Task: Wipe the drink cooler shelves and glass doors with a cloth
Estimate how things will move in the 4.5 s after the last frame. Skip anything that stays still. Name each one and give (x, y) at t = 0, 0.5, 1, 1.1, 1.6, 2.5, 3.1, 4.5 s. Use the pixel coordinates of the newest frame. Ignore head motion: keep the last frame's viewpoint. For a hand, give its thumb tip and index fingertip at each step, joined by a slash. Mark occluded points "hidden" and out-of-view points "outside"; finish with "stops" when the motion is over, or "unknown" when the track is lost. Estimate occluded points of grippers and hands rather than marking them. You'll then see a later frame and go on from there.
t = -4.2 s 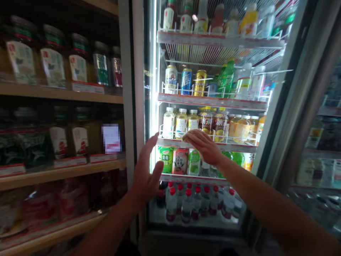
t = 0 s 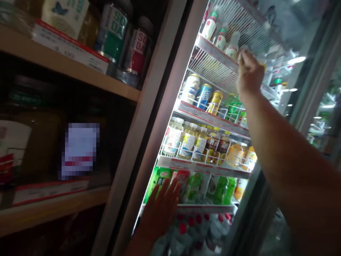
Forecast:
small pale cleaning cloth: (244, 55) (178, 114) (259, 123) (276, 137) (232, 133) (181, 164) (193, 138) (216, 114)
left hand: (179, 200)/(181, 184) (178, 197)/(183, 183) (177, 196)/(180, 180) (177, 196)/(180, 180) (178, 196)/(180, 181) (195, 172)/(188, 158) (203, 149)/(200, 133) (217, 133)/(221, 120)
right hand: (241, 54)/(241, 54) (184, 126)/(172, 114) (259, 133)/(255, 122) (273, 142)/(271, 132) (232, 144)/(229, 130) (227, 168)/(232, 154) (235, 176)/(241, 164) (233, 178)/(243, 169)

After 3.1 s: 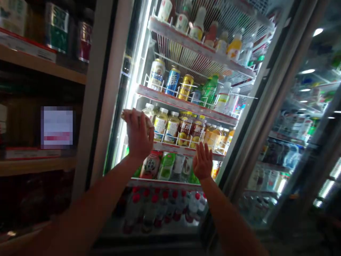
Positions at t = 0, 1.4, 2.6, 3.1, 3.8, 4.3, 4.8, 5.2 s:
small pale cleaning cloth: (137, 118) (161, 96) (159, 103) (158, 111) (171, 134) (174, 141) (182, 138) (176, 139)
left hand: (153, 129)/(144, 113) (163, 114)/(170, 102) (162, 118)/(170, 104) (161, 129)/(167, 113) (167, 145)/(180, 137) (168, 152)/(182, 146) (174, 146)/(188, 140) (170, 147)/(182, 140)
right hand: (196, 156)/(197, 144) (193, 158)/(197, 148) (224, 148)/(223, 138) (212, 147)/(223, 135) (212, 149)/(222, 138) (212, 149)/(222, 138) (212, 150)/(221, 138) (210, 153)/(221, 139)

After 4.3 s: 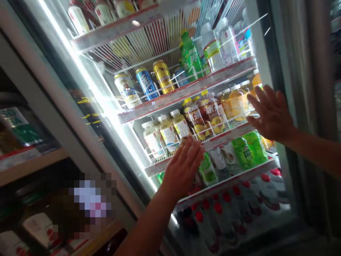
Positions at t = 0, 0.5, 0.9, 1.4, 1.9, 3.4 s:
small pale cleaning cloth: (191, 144) (197, 134) (191, 140) (168, 125) (179, 110) (223, 107)
left hand: (193, 161)/(204, 145) (195, 150)/(205, 133) (191, 153)/(198, 138) (176, 142)/(181, 127) (190, 128)/(195, 111) (230, 125)/(233, 99)
right hand: (246, 119)/(250, 95) (248, 120)/(249, 97) (246, 125)/(250, 97) (256, 120)/(255, 104) (259, 117)/(256, 104) (250, 124)/(251, 104)

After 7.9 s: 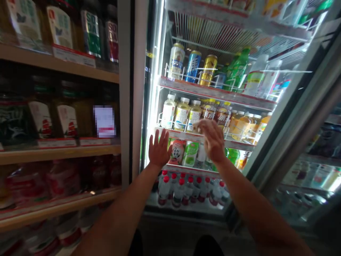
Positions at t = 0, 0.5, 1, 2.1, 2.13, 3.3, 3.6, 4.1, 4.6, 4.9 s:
small pale cleaning cloth: (201, 127) (208, 114) (218, 119) (215, 159) (216, 157) (204, 140) (190, 132) (184, 126) (199, 123) (239, 105)
right hand: (203, 139)/(198, 130) (207, 132)/(202, 121) (220, 132)/(216, 121) (222, 165)/(217, 158) (224, 163)/(220, 156) (208, 150)/(205, 141) (194, 144)/(188, 134) (187, 138)/(180, 127) (207, 127)/(201, 117) (240, 117)/(239, 102)

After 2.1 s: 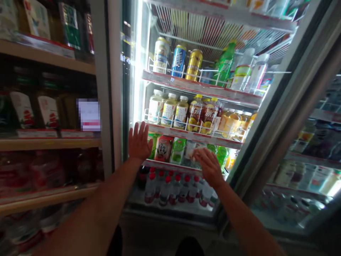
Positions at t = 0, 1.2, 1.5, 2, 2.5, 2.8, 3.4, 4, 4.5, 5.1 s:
small pale cleaning cloth: (197, 153) (183, 135) (168, 126) (162, 120) (177, 116) (217, 97) (200, 157) (166, 158) (157, 146) (157, 141)
left hand: (152, 139)/(147, 124) (152, 140)/(149, 126) (152, 140)/(149, 126) (152, 140)/(148, 126) (152, 139)/(147, 125) (152, 139)/(146, 126) (152, 139)/(146, 126) (152, 140)/(147, 126) (152, 140)/(150, 127) (157, 145)/(158, 133)
right hand: (206, 160)/(199, 152) (188, 145)/(181, 135) (172, 139)/(164, 128) (166, 132)/(157, 120) (186, 121)/(177, 110) (219, 111)/(216, 95) (204, 167)/(200, 157) (173, 171)/(163, 161) (161, 158)/(153, 146) (160, 150)/(158, 139)

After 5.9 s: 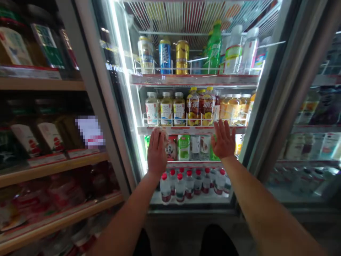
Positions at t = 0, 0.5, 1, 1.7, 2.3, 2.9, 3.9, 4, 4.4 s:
small pale cleaning cloth: (160, 134) (156, 137) (148, 139) (148, 140) (152, 135) (166, 149) (202, 154) (203, 145) (209, 152)
left hand: (163, 149)/(164, 135) (156, 149)/(159, 137) (150, 148)/(151, 136) (149, 150)/(151, 139) (156, 146)/(159, 134) (165, 154)/(169, 142) (200, 162)/(210, 156) (202, 157)/(209, 150) (207, 163)/(215, 158)

